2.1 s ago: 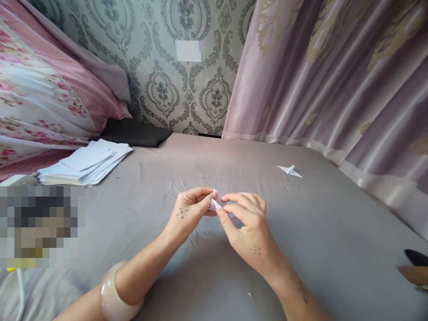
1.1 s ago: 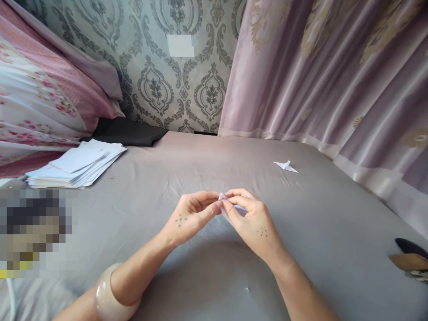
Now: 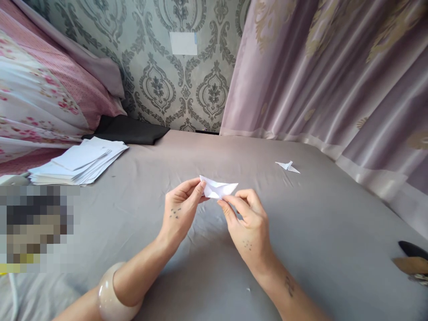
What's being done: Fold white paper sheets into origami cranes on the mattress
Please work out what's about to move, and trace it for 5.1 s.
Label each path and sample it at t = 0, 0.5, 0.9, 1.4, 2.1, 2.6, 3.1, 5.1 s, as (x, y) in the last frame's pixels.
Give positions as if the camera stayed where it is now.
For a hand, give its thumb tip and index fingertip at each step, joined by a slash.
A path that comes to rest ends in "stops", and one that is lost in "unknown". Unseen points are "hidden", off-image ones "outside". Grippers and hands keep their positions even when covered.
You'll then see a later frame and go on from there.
partly folded white origami paper: (218, 188) (213, 193) (218, 194) (221, 195) (223, 198) (222, 199) (220, 214) (219, 209)
left hand: (208, 181)/(208, 181) (212, 189)/(212, 186) (220, 191)/(221, 190) (220, 198)/(224, 191) (220, 206)/(229, 201) (219, 205)/(223, 213) (223, 210)/(232, 217) (222, 197)/(225, 209)
right hand: (226, 201)/(221, 200) (225, 207)/(214, 201) (230, 199)/(226, 197) (231, 198)/(227, 202) (228, 202)/(226, 204) (225, 203)/(224, 207) (227, 209)/(227, 214) (223, 211)/(225, 221)

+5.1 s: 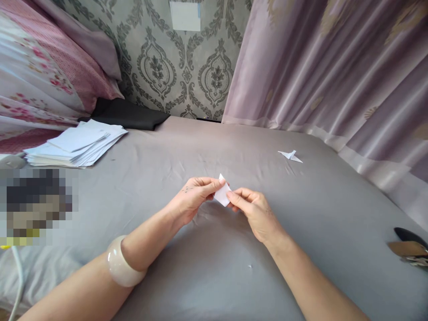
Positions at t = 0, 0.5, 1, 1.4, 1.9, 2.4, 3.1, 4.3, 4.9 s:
partly folded white origami paper: (223, 192) (228, 189) (233, 188) (233, 188) (236, 188) (236, 189) (237, 189) (233, 191) (225, 190)
left hand: (227, 179)/(229, 193) (231, 190)/(220, 202) (223, 186)/(229, 181) (230, 184)/(230, 184) (234, 187)/(229, 186) (237, 191)/(233, 190) (236, 192)/(236, 195) (233, 182)/(229, 186) (225, 178)/(222, 188)
right hand: (228, 193)/(229, 203) (232, 190)/(235, 200) (238, 189)/(239, 197) (246, 182)/(246, 193) (239, 189)/(239, 190) (241, 190)/(237, 192) (242, 193)/(238, 197) (235, 190)/(233, 192) (227, 195)/(223, 195)

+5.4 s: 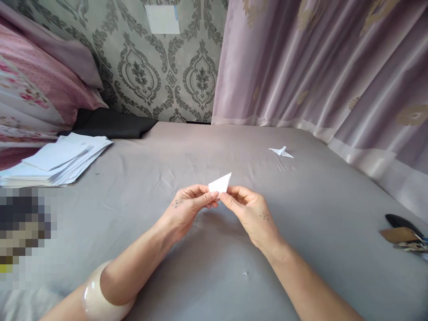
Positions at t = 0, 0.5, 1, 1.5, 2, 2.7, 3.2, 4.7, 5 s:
left hand: (220, 193)/(216, 199) (216, 190)/(214, 197) (213, 184)/(211, 188) (212, 186)/(214, 182) (211, 187)/(213, 185) (211, 180)/(211, 185) (210, 185)/(210, 188) (214, 187)/(208, 195) (215, 186)/(213, 189)
right hand: (221, 194)/(219, 191) (221, 193)/(218, 195) (219, 184)/(217, 185) (225, 182)/(217, 181) (222, 184)/(219, 182) (221, 187)/(220, 189) (222, 185)/(220, 187) (234, 198)/(218, 191) (231, 199)/(218, 191)

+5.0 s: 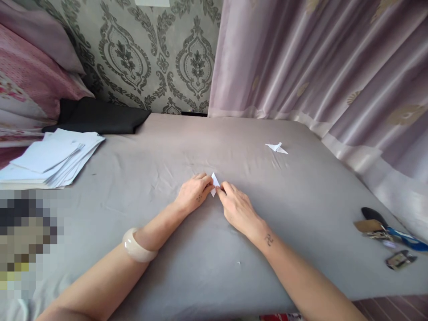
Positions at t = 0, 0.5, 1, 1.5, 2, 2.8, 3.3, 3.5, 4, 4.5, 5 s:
left hand: (213, 185)/(211, 187) (201, 205)/(212, 192) (202, 201)/(209, 195) (205, 188)/(210, 184) (212, 187)/(210, 188) (211, 183)/(213, 186) (205, 194)/(211, 191) (211, 196)/(212, 191) (212, 192)/(211, 191) (209, 190)/(211, 193) (211, 187)/(209, 192)
right hand: (228, 198)/(216, 190) (227, 198)/(212, 186) (228, 199)/(216, 189) (230, 195)/(221, 183) (221, 190)/(220, 187) (229, 187)/(221, 188) (228, 196)/(218, 191) (224, 197)/(219, 191) (221, 192)/(219, 192) (222, 193)/(219, 193) (222, 187)/(220, 191)

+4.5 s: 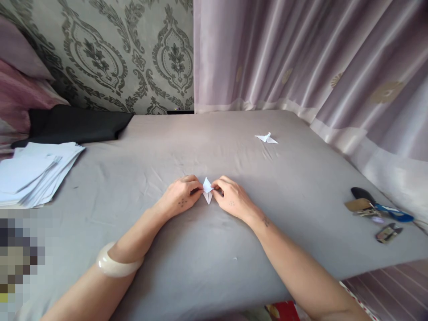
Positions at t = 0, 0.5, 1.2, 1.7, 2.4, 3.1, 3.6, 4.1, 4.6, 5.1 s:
partly folded white origami paper: (207, 190) (208, 188) (207, 189) (207, 188) (205, 189) (198, 187) (209, 189) (208, 190) (206, 181) (206, 179)
left hand: (200, 190)/(203, 192) (201, 186)/(200, 191) (204, 187)/(197, 193) (203, 188)/(198, 193) (197, 178)/(196, 182) unknown
right hand: (214, 191)/(211, 191) (214, 185)/(212, 189) (211, 189)/(215, 188) (211, 189)/(216, 188) (213, 191)/(207, 195) (202, 202)/(200, 202) (219, 197)/(210, 196) (221, 193)/(214, 196) (221, 188)/(212, 175) (221, 189)/(217, 185)

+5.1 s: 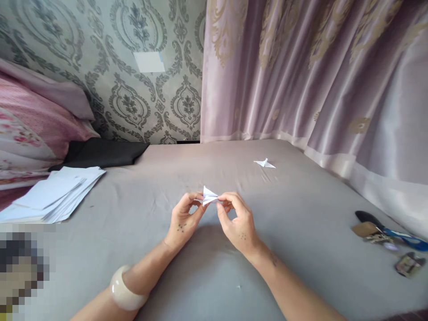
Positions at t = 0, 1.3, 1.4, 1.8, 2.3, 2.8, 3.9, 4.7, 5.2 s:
partly folded white origami paper: (209, 196) (217, 206) (217, 206) (217, 209) (215, 204) (214, 207) (214, 206) (214, 199) (214, 200)
left hand: (207, 203)/(203, 201) (212, 207)/(212, 202) (212, 210)/(212, 203) (214, 214)/(214, 203) (213, 205)/(212, 204) (217, 206)/(212, 208) (215, 203)/(214, 207) (211, 199)/(208, 207) (211, 199)/(209, 205)
right hand: (222, 206)/(219, 202) (221, 200)/(215, 205) (221, 200)/(215, 206) (221, 202)/(216, 209) (218, 202)/(217, 206) (217, 205)/(215, 210) (215, 203)/(214, 205) stops

